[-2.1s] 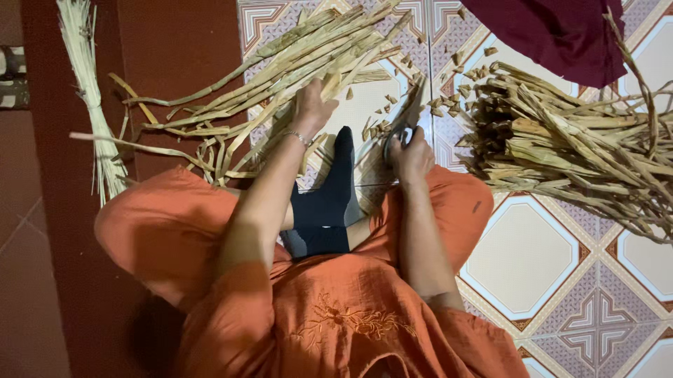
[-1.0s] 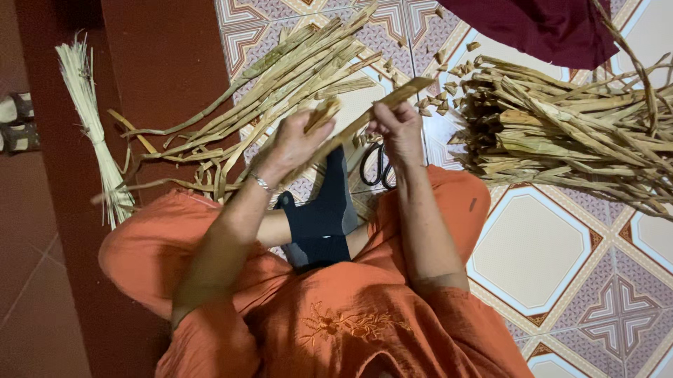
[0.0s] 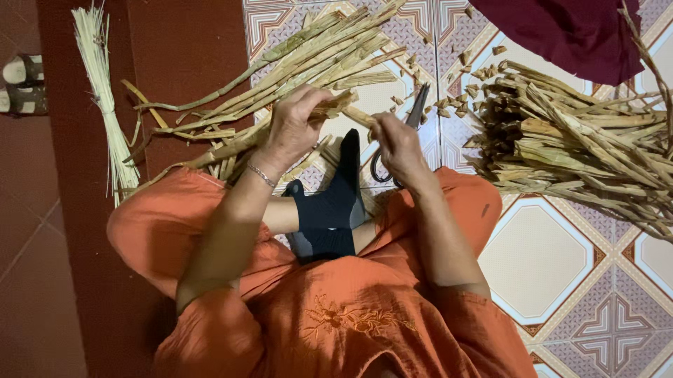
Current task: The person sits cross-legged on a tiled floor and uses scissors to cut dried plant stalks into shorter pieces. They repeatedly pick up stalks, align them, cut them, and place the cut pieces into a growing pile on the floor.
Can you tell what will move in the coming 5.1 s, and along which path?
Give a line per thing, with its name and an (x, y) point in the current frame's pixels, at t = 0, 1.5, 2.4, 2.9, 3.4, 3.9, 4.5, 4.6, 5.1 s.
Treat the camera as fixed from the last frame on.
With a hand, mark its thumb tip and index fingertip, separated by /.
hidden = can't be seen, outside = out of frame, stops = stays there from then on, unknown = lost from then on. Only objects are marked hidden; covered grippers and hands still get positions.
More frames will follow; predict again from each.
bunch of dried stalks: (263, 136) (299, 161) (302, 156) (293, 146) (270, 118) (133, 93) (263, 139) (258, 131) (255, 121)
flat dried stalk: (258, 136) (324, 177) (328, 171) (335, 159) (284, 174) hidden hidden hidden hidden
left hand: (334, 108)/(339, 94) (366, 142)/(367, 131) (358, 130)/(365, 116) (351, 126)/(349, 137) (298, 71)/(299, 84) (244, 46)/(251, 59) (322, 124)/(318, 125) (324, 114)/(319, 116) (323, 78)/(327, 75)
right hand: (373, 125)/(371, 123) (376, 129)/(375, 123) (392, 114)/(392, 103) (417, 102)/(416, 103) (397, 102)/(395, 94) (425, 95)/(418, 96) (409, 99)/(403, 102) (402, 102)/(396, 105) (370, 116)/(366, 110)

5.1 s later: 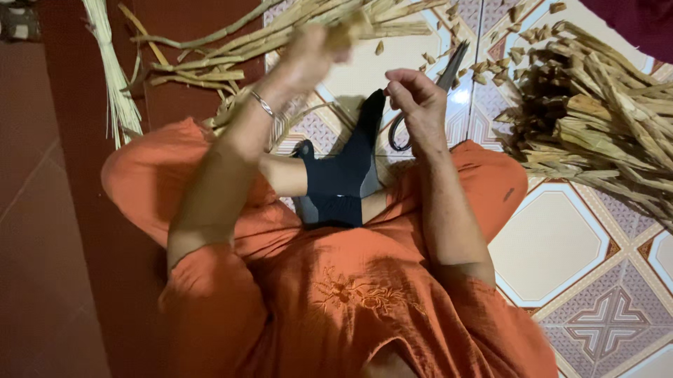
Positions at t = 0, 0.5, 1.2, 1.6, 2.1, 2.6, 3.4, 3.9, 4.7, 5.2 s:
bunch of dried stalks: (268, 84) (275, 108) (292, 113) (262, 79) (286, 91) (276, 72) (277, 75) (310, 64) (303, 100) (306, 113)
thin dried stalk: hidden hidden (372, 99) (400, 55) (364, 102) (343, 149) (268, 36) hidden hidden hidden
broad dried stalk: hidden hidden hidden hidden hidden hidden hidden (333, 66) (370, 106) (356, 129)
left hand: (346, 39)/(350, 36) (337, 102)/(334, 102) (362, 91)/(354, 89) (312, 48)/(308, 47) (321, 51)/(334, 55) (296, 14)/(307, 6) (360, 48)/(361, 49) (389, 45)/(392, 39) (388, 88)/(375, 75) (398, 107)/(395, 84)
right hand: (393, 86)/(389, 80) (411, 79)/(406, 79) (422, 76)/(418, 77) (519, 67)/(509, 64) (448, 101)/(441, 118) (389, 125)/(381, 132) (399, 110)/(396, 102) (401, 107)/(398, 101) (437, 77)/(432, 78) (414, 92)/(410, 88)

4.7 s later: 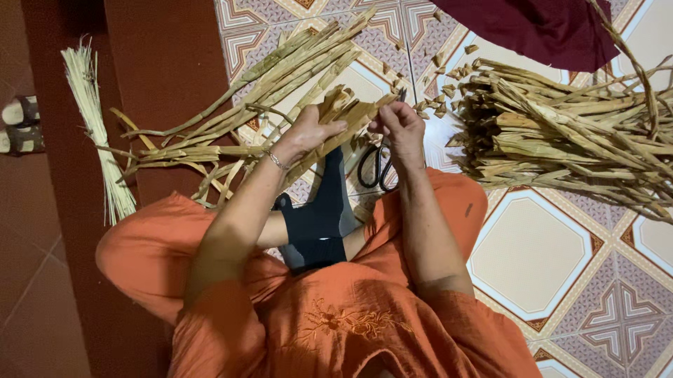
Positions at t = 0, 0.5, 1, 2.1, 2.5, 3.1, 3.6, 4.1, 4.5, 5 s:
bunch of dried stalks: (271, 147) (272, 160) (284, 172) (290, 144) (313, 157) (319, 148) (319, 150) (307, 150) (314, 152) (317, 148)
broad dried stalk: (331, 142) (323, 164) hidden hidden hidden hidden hidden hidden hidden hidden
pale dried stalk: (321, 86) (321, 86) (321, 86) (321, 86) (292, 111) (306, 144) (313, 146) hidden hidden hidden
wide tan dried stalk: hidden hidden hidden hidden hidden hidden hidden (258, 100) (274, 94) (287, 103)
left hand: (344, 124)/(333, 114) (356, 138)/(351, 118) (353, 141)/(357, 129) (290, 132)/(286, 127) (307, 105)/(305, 97) (330, 133)/(330, 132) (331, 141)/(328, 141) (272, 99)/(260, 78) (286, 87)/(283, 81) (286, 105)/(290, 103)
right hand: (382, 107)/(379, 109) (365, 123)/(362, 120) (350, 130)/(343, 115) (407, 94)/(387, 101) (379, 101)/(371, 101) (378, 100)/(371, 96) (391, 97)/(384, 99) (401, 93)/(391, 100) (389, 95)/(385, 99) (386, 96)/(381, 85)

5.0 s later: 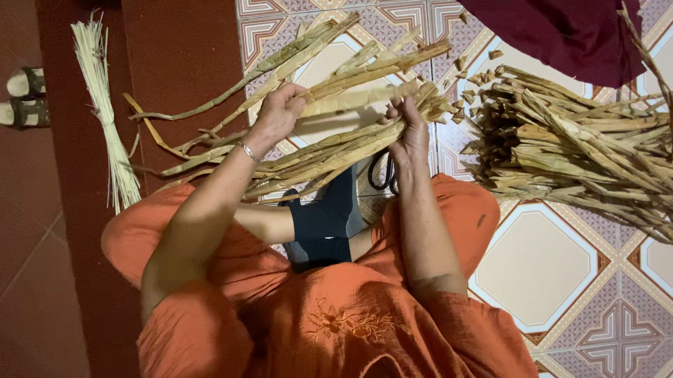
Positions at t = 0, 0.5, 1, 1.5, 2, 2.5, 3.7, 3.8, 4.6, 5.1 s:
bunch of dried stalks: (336, 150) (330, 154) (327, 141) (306, 149) stops
wide tan dried stalk: (305, 97) (302, 93) (278, 76) (301, 88) (316, 98) (333, 123) (321, 122) (325, 120) (325, 123) (342, 133)
left hand: (304, 99)/(308, 97) (304, 95)/(305, 91) (291, 77)/(292, 75) (294, 88)/(299, 95) (307, 103)/(309, 86) (324, 123)/(326, 133) (319, 126)/(318, 118) (318, 122)/(322, 110) (326, 129)/(320, 122) (338, 140)/(341, 142)
right hand: (408, 98)/(403, 86) (400, 106)/(403, 83) (427, 91)/(415, 98) (403, 92)/(452, 79) (386, 113)/(384, 99) (391, 112)/(390, 115) (363, 140)/(363, 130) (363, 141)/(364, 135) (362, 130)/(360, 120) (370, 128)/(370, 129)

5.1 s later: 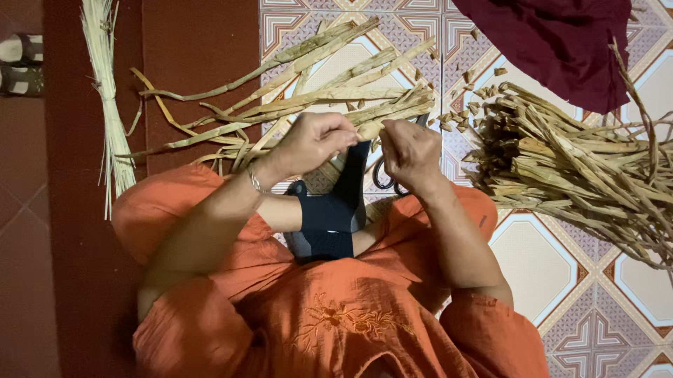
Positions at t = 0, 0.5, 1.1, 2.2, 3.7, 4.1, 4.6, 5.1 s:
black-handled scissors: (389, 173) (389, 173) (389, 173) (389, 173) (389, 173) (389, 173) (411, 153) (414, 149)
wide tan dried stalk: (355, 131) (363, 134) (356, 131) (348, 127) (341, 183) (349, 183) (339, 148) (352, 136)
left hand: (351, 138)/(353, 140) (363, 148)/(368, 125) (358, 133)/(359, 128) (326, 130)/(328, 127) (368, 151)/(368, 141) (369, 154)/(367, 148) (348, 117)/(346, 108) (354, 111)/(356, 101)
right hand: (384, 129)/(384, 130) (375, 132)/(373, 128) (367, 132)/(367, 126) (445, 108)/(446, 108) (377, 145)/(381, 144) (377, 145)/(383, 147) (393, 166)/(417, 155) (414, 148)/(422, 151)

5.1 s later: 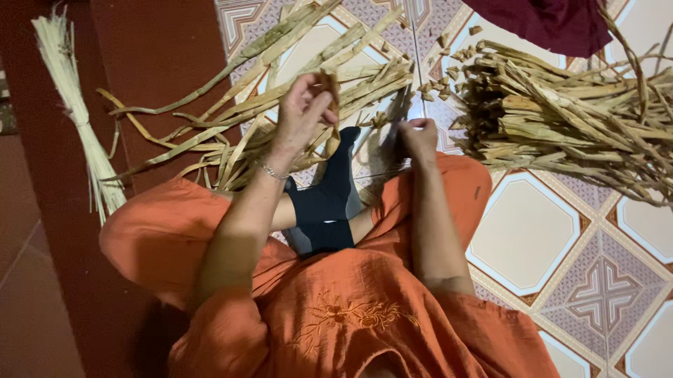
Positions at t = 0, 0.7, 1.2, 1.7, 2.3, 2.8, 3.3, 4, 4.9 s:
black-handled scissors: (399, 124) (374, 123) (386, 125) (446, 109) (408, 106) (412, 110) (423, 99) (427, 101) (441, 81)
wide tan dried stalk: (332, 121) (348, 120) (361, 125) (315, 106) (320, 86) hidden hidden hidden hidden
left hand: (330, 94)/(331, 83) (353, 85)/(356, 83) (367, 94)/(367, 97) (326, 53)/(329, 54) (330, 87)/(329, 66) (321, 85)/(323, 86) (337, 107)/(337, 107) (342, 110)/(342, 111) (364, 63)/(365, 58)
right hand: (401, 122)/(410, 124) (370, 161)/(387, 121) (369, 157)/(386, 132) (433, 129)/(418, 123) (401, 118)/(381, 128) (403, 125)/(379, 132) (409, 117)/(392, 112) (408, 119)/(391, 121) (419, 110)/(392, 127)

